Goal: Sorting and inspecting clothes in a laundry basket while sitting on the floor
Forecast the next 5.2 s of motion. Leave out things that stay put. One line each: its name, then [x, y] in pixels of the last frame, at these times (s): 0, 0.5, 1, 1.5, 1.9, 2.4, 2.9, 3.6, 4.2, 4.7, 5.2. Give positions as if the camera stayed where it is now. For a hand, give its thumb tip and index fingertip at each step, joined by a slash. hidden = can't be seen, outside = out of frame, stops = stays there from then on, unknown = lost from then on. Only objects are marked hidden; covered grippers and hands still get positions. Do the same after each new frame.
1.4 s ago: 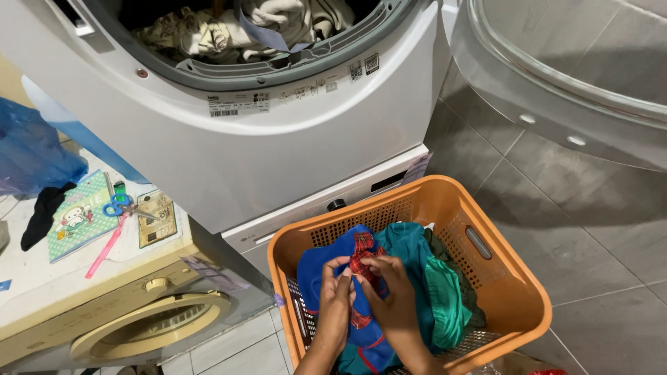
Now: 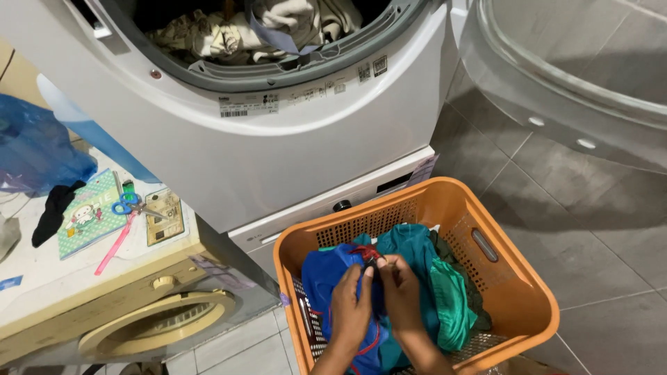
blue garment with red trim: [340, 290] [341, 290] [344, 290] [347, 292] [351, 288] [345, 283] [343, 286] [352, 281] [354, 288] [353, 293] [359, 290]
left hand: [371, 273]/[369, 279] [374, 277]/[372, 290] [366, 281]/[356, 282] [370, 285]/[368, 282] [368, 280]/[362, 271] [359, 277]/[362, 266] [359, 279]/[354, 264] [355, 274]/[354, 272] [354, 283]/[357, 277] [358, 281]/[361, 278] [355, 285]/[355, 290]
right hand: [382, 264]/[375, 266] [380, 261]/[373, 264] [390, 253]/[384, 253] [389, 272]/[387, 264] [404, 274]/[403, 266] [382, 283]/[381, 272] [378, 280]/[371, 279] [390, 266]/[382, 271] [384, 262]/[383, 267] [370, 286]/[376, 273] [397, 264]/[396, 259]

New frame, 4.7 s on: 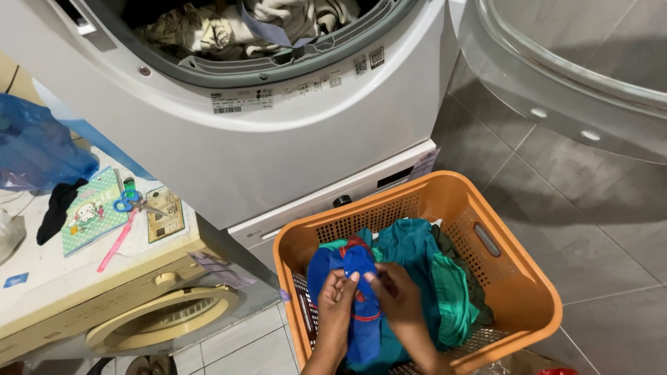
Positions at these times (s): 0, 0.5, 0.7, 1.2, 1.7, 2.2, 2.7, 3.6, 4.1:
left hand: [356, 277]/[359, 275] [353, 282]/[353, 287] [328, 270]/[348, 264] [338, 273]/[348, 270] [346, 276]/[358, 277] [348, 274]/[353, 275] [355, 283]/[355, 283] [332, 273]/[341, 278] [359, 287]/[358, 273]
right hand: [369, 282]/[374, 270] [395, 261]/[393, 255] [385, 267]/[383, 261] [390, 270]/[383, 272] [372, 284]/[370, 279] [410, 268]/[402, 270] [374, 269]/[361, 260] [370, 279]/[366, 277] [383, 266]/[376, 271]

